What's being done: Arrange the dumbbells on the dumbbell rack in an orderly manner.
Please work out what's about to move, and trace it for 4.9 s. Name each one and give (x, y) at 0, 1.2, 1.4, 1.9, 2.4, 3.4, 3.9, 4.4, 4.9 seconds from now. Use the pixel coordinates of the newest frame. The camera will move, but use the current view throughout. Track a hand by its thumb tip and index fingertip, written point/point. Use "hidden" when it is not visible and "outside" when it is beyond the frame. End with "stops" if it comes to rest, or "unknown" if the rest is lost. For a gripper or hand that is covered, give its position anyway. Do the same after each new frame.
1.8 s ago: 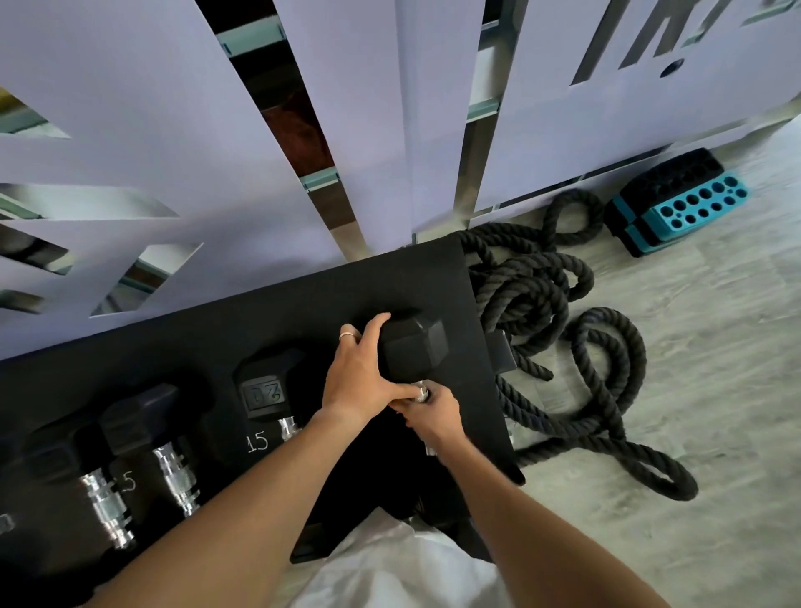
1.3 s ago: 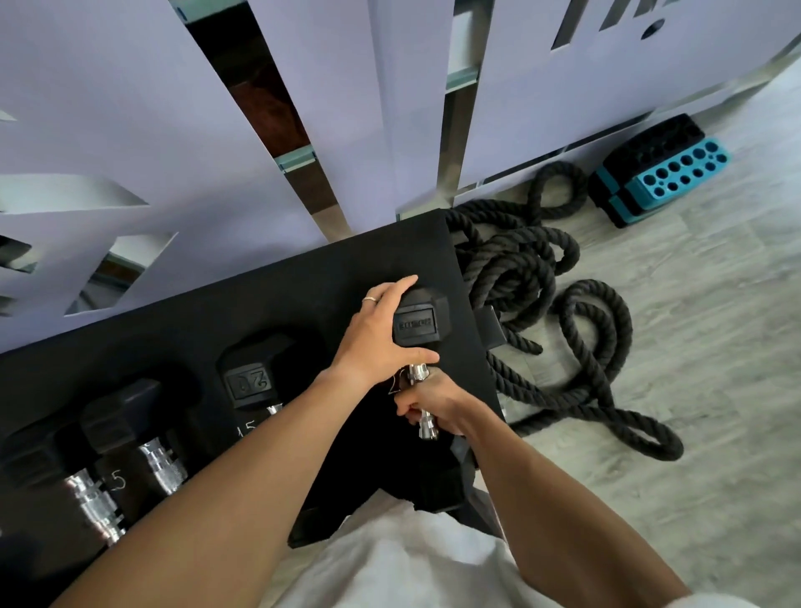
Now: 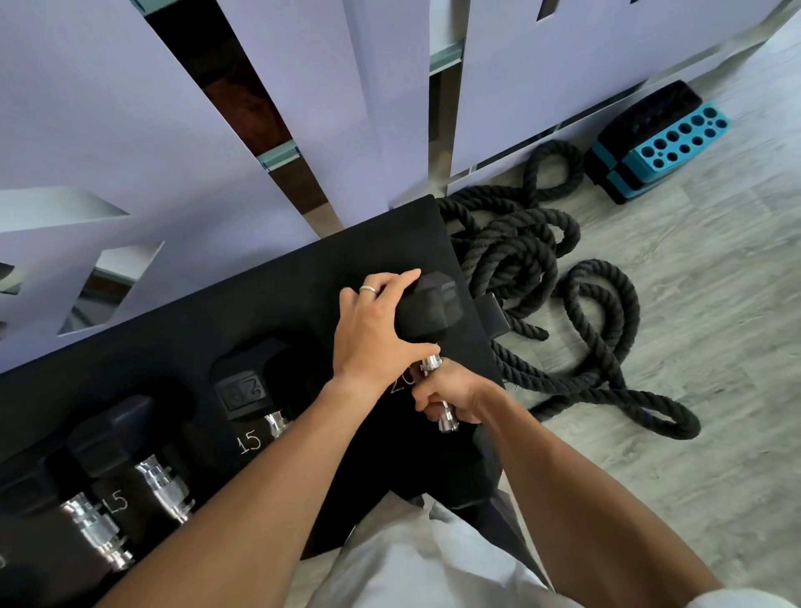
black hex dumbbell marked 20: (441, 395) (422, 395) (423, 394) (431, 403) (417, 398) (424, 386) stops
black hex dumbbell marked 20: (288, 446) (288, 446) (288, 446) (288, 446) (288, 446) (288, 446) (293, 442) (338, 422) (339, 425)
left hand: (439, 348)/(419, 271) (394, 368)/(380, 291) (399, 363)/(385, 286) (423, 358)/(413, 280) (402, 365)/(385, 291) (316, 438)/(302, 405) (288, 416)/(285, 415) (340, 386)/(343, 396) (341, 388)/(346, 394)
right hand: (421, 408)/(435, 385) (382, 390)/(398, 394) (390, 403)/(403, 399) (407, 419)/(427, 402) (394, 411)/(411, 397) (404, 391)/(420, 382) (273, 454)/(289, 441) (313, 433)/(323, 417) (314, 440)/(321, 425)

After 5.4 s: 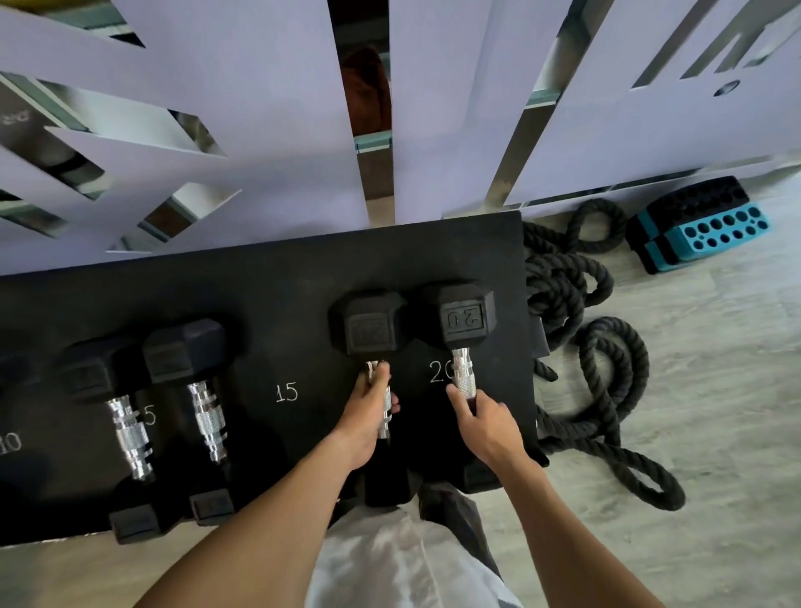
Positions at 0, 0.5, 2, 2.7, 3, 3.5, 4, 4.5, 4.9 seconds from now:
black hex dumbbell marked 20: (467, 386) (464, 384) (447, 387) stops
black hex dumbbell marked 15: (130, 436) (130, 436) (127, 438) (149, 437) stops
black hex dumbbell marked 15: (208, 420) (208, 420) (198, 423) (222, 427) (214, 427) (199, 434) (210, 424) (197, 433) (217, 426)
left hand: (387, 362)/(392, 370) (395, 376)/(387, 379) (110, 433)/(105, 416) (150, 401)/(160, 394) (148, 402)/(154, 388) (150, 399)/(149, 391) stops
right hand: (451, 387)/(463, 415) (450, 400)/(466, 410) (186, 430)/(221, 397) (210, 395)/(225, 387) (203, 390)/(214, 401) (183, 409)/(192, 412) (202, 394)/(208, 403) (190, 404)/(196, 409) (213, 399)/(216, 407)

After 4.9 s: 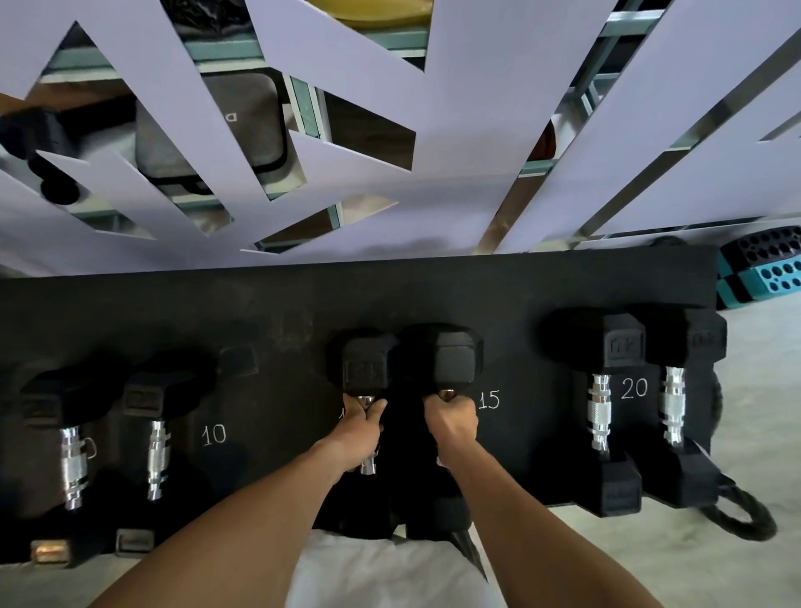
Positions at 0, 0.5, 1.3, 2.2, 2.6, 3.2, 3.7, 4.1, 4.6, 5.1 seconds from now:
black hex dumbbell marked 10: (73, 466) (73, 466) (73, 466) (73, 466) (73, 466) (64, 464) (89, 466) (116, 463) stops
black hex dumbbell marked 10: (158, 459) (158, 459) (158, 459) (158, 459) (158, 459) (153, 461) (179, 456) stops
left hand: (379, 399)/(355, 389) (380, 400)/(361, 394) (381, 402)/(354, 396) (116, 566)/(125, 569) (14, 594)/(29, 595) (30, 522)/(43, 512) (81, 436)/(92, 416) (106, 434)/(118, 413) (97, 461)/(109, 444) outside
right hand: (429, 402)/(430, 410) (416, 408)/(421, 413) (422, 445)/(425, 435) (229, 548)/(232, 561) (122, 572)/(131, 569) (132, 456)/(176, 432) (165, 445)/(194, 432) (169, 445)/(212, 418) (163, 478)/(192, 468) outside

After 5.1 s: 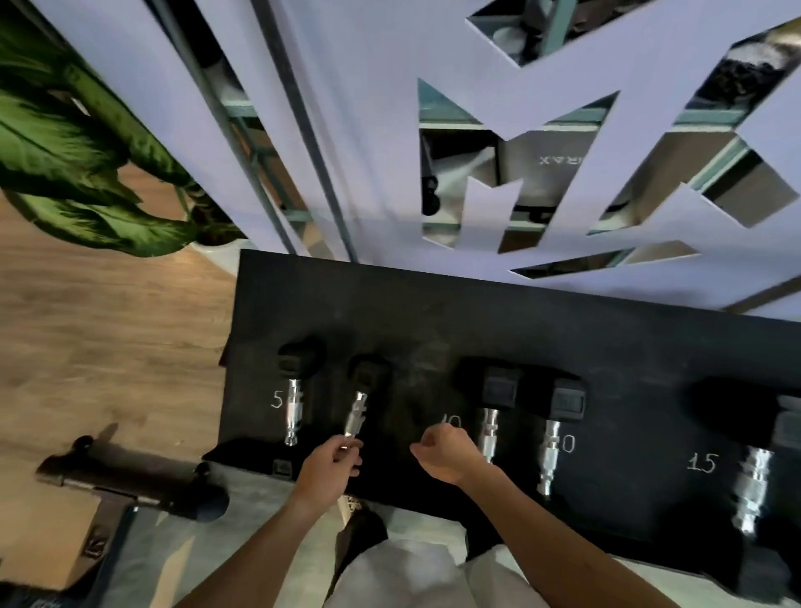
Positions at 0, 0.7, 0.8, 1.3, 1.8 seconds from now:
small black hex dumbbell marked 5: (354, 424) (350, 422) (348, 421) (325, 417) (331, 421)
left hand: (353, 452)/(362, 449) (295, 401)/(297, 391) (295, 397)/(299, 388) (296, 401)/(299, 388) (299, 403)/(301, 394)
right hand: (414, 446)/(420, 462) (345, 417)/(357, 416) (344, 416)/(355, 414) (321, 416)/(336, 411) (326, 416)/(340, 414)

